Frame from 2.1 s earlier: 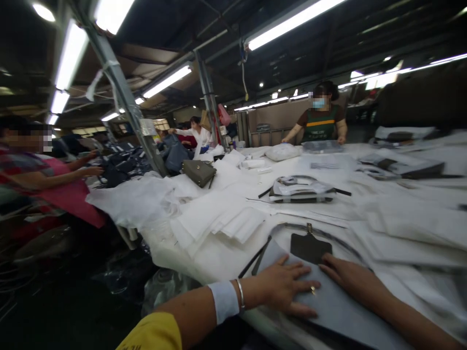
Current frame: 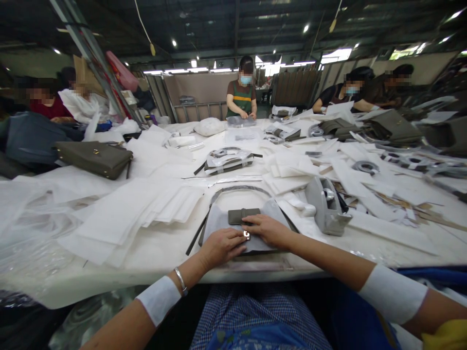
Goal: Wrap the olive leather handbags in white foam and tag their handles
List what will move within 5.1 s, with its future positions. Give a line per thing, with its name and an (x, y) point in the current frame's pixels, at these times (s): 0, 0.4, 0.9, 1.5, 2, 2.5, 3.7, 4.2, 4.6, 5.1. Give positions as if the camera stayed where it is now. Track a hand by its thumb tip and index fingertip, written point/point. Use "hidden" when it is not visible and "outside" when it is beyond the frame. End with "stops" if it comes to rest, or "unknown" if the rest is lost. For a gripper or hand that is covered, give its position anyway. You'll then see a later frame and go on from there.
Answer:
rectangular white foam pad: hidden hidden hidden (286, 182) (240, 228) (233, 228) (250, 228) stops
white foam tube: hidden hidden hidden hidden hidden hidden hidden outside (368, 246) (259, 253)
left hand: (245, 248)/(249, 240) (244, 247)/(251, 239) (243, 245)/(249, 238) (242, 244)/(249, 238) (243, 246)/(248, 238) (240, 247)/(244, 243) (252, 250)/(255, 226) unknown
right hand: (253, 232)/(241, 230) (245, 231)/(244, 232) (269, 198)/(265, 196) (290, 178)/(288, 178) (251, 240)/(242, 228) (244, 243)/(235, 221) (401, 261)/(389, 251) outside (429, 282)/(410, 259) (256, 266)/(251, 257)

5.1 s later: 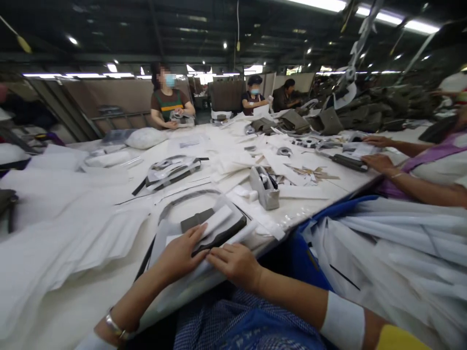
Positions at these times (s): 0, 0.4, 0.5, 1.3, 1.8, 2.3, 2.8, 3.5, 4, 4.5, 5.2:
olive handbag with foam cover: (201, 231) (201, 232) (202, 231) (202, 235) (200, 236) (191, 238) (186, 237) (184, 235) (186, 234) (188, 229) (195, 236)
rectangular white foam pad: (203, 229) (201, 231) (202, 232) (203, 234) (201, 236) (188, 236) (183, 235) (181, 233) (182, 232) (184, 231) (195, 238)
white foam tube: (219, 251) (205, 261) (205, 265) (208, 260) (207, 262) (196, 261) (184, 266) stops
thin white foam strip: hidden hidden hidden hidden hidden hidden (259, 216) (243, 225) (243, 263) (241, 264) (238, 265)
left hand: (205, 248)/(208, 225) (197, 259)/(206, 228) (195, 256)/(207, 230) (208, 248)/(216, 228) (205, 249)/(213, 230) (202, 252)/(200, 232) (190, 250)/(193, 228) (189, 250)/(190, 227) (188, 250)/(191, 227) (187, 250)/(197, 226) (204, 251)/(214, 232)
right hand: (213, 264)/(207, 258) (212, 260)/(204, 259) (219, 259)/(208, 258) (245, 238)/(236, 234) (239, 235)/(237, 231) (225, 226)/(226, 220) (257, 218)/(249, 210) (243, 221)/(240, 223) (215, 243)/(213, 233) unknown

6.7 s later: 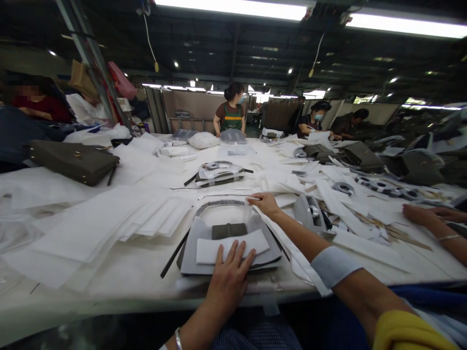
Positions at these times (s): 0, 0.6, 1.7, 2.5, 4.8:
thin white foam strip: (259, 219) (260, 253) (263, 264) (260, 263) (255, 244)
left hand: (244, 274)/(255, 250) (246, 274)/(252, 248) (248, 276)/(258, 251) (238, 265)/(257, 252) (251, 262)/(266, 254)
right hand: (246, 198)/(247, 201) (273, 263)/(254, 255) (247, 239)/(247, 233) (253, 239)/(249, 240) (262, 272)/(257, 251)

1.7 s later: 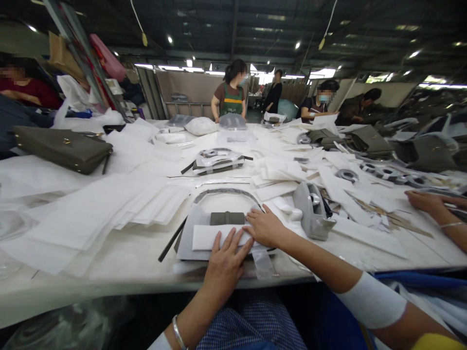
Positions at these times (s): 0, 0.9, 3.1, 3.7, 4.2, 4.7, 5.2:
thin white foam strip: (260, 251) (257, 250) (252, 232) (258, 264) (257, 259) (262, 271) (259, 245)
left hand: (244, 262)/(254, 239) (235, 252)/(253, 240) (247, 250)/(263, 242) (251, 254)/(261, 243) (251, 253)/(261, 243) stops
right hand: (244, 227)/(245, 221) (250, 227)/(246, 228) (258, 258)/(254, 238) (273, 290)/(265, 269) (267, 273)/(260, 273) (273, 294)/(264, 298) (268, 264)/(263, 270)

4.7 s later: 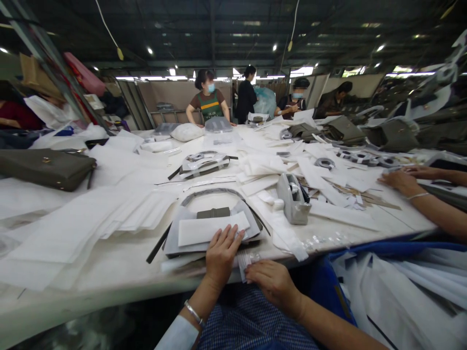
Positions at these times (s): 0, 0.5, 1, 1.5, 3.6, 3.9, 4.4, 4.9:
thin white foam strip: (247, 261) (242, 237) (239, 231) (240, 232) (240, 226) stops
left hand: (237, 244)/(244, 233) (239, 244)/(245, 234) (234, 244)/(240, 238) (233, 246)/(241, 240) (228, 243)/(239, 239) (230, 246)/(239, 239) stops
right hand: (255, 278)/(248, 284) (247, 251)/(244, 258) (239, 229)/(240, 232) (238, 232)/(240, 230) (319, 215)/(311, 218) (316, 220)/(312, 222) (309, 230)/(309, 228) (318, 240)/(314, 238)

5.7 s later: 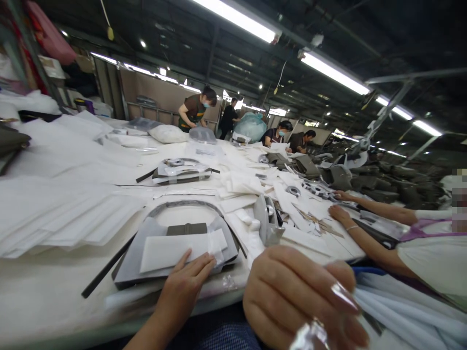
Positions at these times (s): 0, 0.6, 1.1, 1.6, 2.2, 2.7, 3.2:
piece of clear tape: hidden hidden outside (218, 265) (214, 260) (214, 252) (209, 242)
left hand: (198, 273)/(217, 262) (199, 272)/(218, 263) (202, 273)/(217, 263) (206, 274)/(217, 264) (213, 277)/(217, 264) (215, 271)/(215, 266) (214, 270)/(214, 266)

